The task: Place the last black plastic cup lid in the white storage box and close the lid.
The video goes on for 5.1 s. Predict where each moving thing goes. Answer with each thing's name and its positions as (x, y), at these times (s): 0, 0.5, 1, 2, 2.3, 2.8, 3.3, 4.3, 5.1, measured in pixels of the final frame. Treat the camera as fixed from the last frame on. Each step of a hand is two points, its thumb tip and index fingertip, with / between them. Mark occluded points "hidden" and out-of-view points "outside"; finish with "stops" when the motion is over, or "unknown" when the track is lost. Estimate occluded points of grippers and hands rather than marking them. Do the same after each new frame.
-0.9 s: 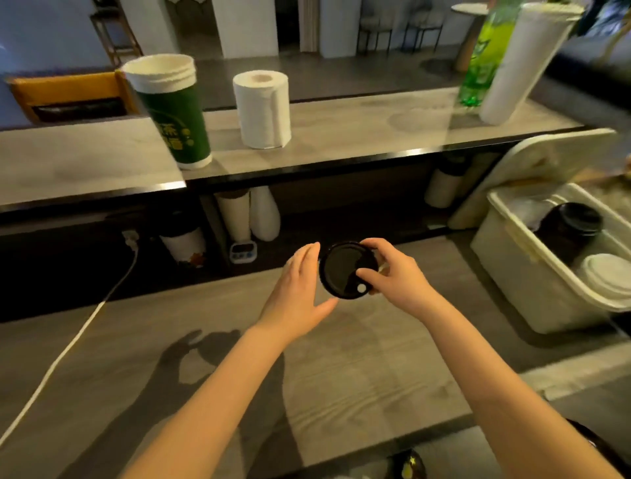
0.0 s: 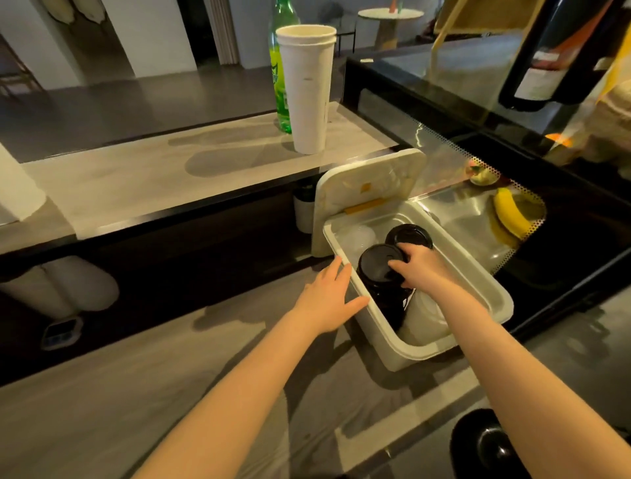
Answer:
white storage box lid with yellow handle: (366, 196) (366, 196) (366, 196) (366, 196) (366, 196) (366, 196) (366, 193) (427, 168) (410, 260)
left hand: (367, 298)/(350, 261) (370, 298)/(351, 259) (373, 276)/(364, 263) (380, 271)/(375, 271) (367, 227)/(364, 205) (349, 159)/(327, 158) (349, 176)/(343, 170) (438, 166)/(442, 154) (445, 347)/(433, 323)
right hand: (389, 261)/(396, 243) (382, 279)/(377, 257) (398, 260)/(393, 244) (412, 245)/(404, 225) (413, 221)/(409, 213) (392, 149)/(391, 129) (397, 163)/(398, 165) (514, 144)/(492, 144) (486, 323)/(467, 299)

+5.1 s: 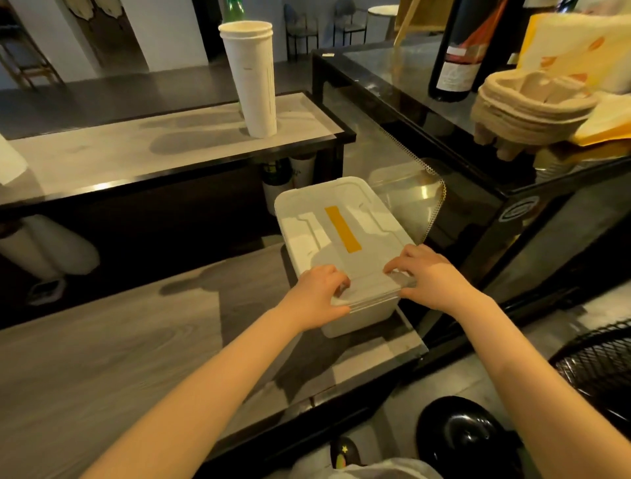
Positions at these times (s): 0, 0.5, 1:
left hand: (351, 305)/(348, 287) (356, 297)/(353, 274) (344, 272)/(340, 261)
right hand: (394, 289)/(381, 267) (388, 284)/(380, 261) (371, 262)/(367, 246)

